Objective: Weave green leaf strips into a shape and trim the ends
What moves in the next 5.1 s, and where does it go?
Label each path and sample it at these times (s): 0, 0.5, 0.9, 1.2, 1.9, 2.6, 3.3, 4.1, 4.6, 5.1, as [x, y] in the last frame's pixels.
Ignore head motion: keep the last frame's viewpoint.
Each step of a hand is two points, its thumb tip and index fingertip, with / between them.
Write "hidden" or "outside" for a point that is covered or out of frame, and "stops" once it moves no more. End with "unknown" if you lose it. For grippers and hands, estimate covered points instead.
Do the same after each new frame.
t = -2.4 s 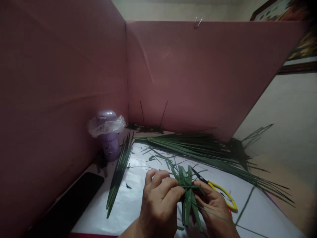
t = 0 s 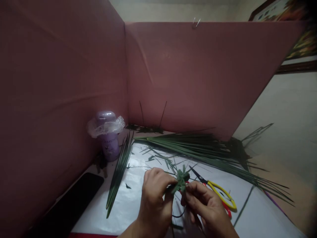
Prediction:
woven green leaf ornament: [181, 181] [171, 175] [163, 163] [157, 158] [156, 159] [170, 174] [173, 176] [179, 177] [184, 183] [193, 184]
left hand: [176, 185]/[180, 186] [170, 177]/[168, 173] [163, 167]/[158, 166] [156, 161]/[151, 159] [156, 163]/[152, 161] [169, 177]/[167, 172] [173, 181]/[171, 176] [171, 189]/[185, 184] [176, 197]/[187, 193] [195, 224]/[196, 195]
right hand: [185, 193]/[186, 196] [202, 182]/[196, 190] [190, 175]/[191, 180] [193, 176]/[189, 179] [177, 174]/[181, 174] [189, 184]/[192, 179] [186, 191]/[186, 188] [184, 189]/[184, 185] [185, 195]/[184, 193] [197, 188]/[191, 184]

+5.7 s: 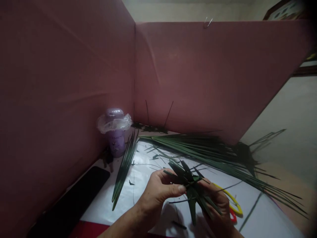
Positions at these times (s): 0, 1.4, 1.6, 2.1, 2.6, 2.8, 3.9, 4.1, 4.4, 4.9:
left hand: [188, 190]/[188, 179] [185, 187]/[188, 179] [184, 186]/[186, 180] [184, 185]/[186, 180] [184, 185]/[183, 180] [185, 186]/[185, 181] [185, 187]/[185, 177] [185, 187]/[184, 178] [184, 185]/[184, 179] [184, 184]/[185, 179]
right hand: [201, 196]/[200, 184] [194, 191]/[191, 184] [193, 191]/[190, 182] [193, 192]/[188, 186] [195, 193]/[187, 185] [195, 194]/[188, 185] [194, 191]/[193, 184] [194, 191]/[193, 184] [193, 193]/[191, 184] [192, 194]/[188, 194]

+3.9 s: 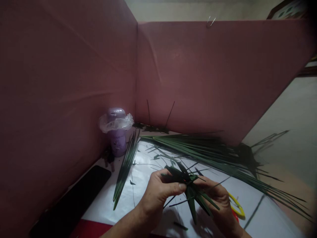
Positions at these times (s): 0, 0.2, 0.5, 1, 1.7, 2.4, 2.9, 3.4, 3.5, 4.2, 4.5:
left hand: [187, 187]/[187, 177] [186, 187]/[186, 179] [186, 186]/[186, 179] [186, 185]/[186, 180] [184, 184]/[184, 183] stops
right hand: [195, 192]/[194, 185] [196, 192]/[195, 185] [194, 194]/[193, 184] [193, 195]/[189, 194] [195, 199]/[188, 197] [194, 194]/[189, 189] [195, 198]/[188, 196] [195, 200]/[194, 207] [196, 200]/[195, 208] [196, 196]/[189, 193] [196, 196]/[190, 193]

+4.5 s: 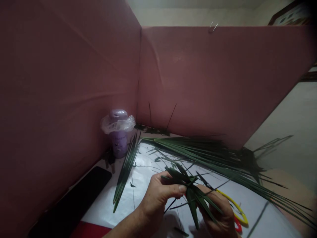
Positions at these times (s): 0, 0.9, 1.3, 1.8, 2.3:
right hand: [197, 201]/[192, 198] [197, 205]/[194, 212] [197, 205]/[191, 207] [198, 203]/[191, 202] [195, 199]/[190, 193]

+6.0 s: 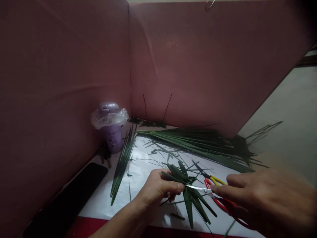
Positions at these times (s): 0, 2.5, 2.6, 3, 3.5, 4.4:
woven green leaf ornament: [187, 184] [189, 188] [188, 188] [187, 183] [187, 176] [181, 169]
left hand: [185, 187]/[183, 185] [189, 191]/[188, 187] [188, 191]/[187, 185] [184, 186]/[184, 182] [184, 181]/[180, 177] [176, 173]/[175, 171]

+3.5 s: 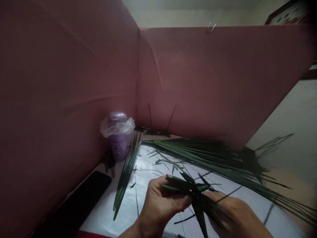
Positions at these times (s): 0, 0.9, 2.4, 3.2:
woven green leaf ornament: [195, 192] [188, 183] [188, 181] [190, 178]
left hand: [193, 197]/[189, 192] [184, 188]/[182, 186] [183, 185]/[184, 184] [179, 180]/[172, 167]

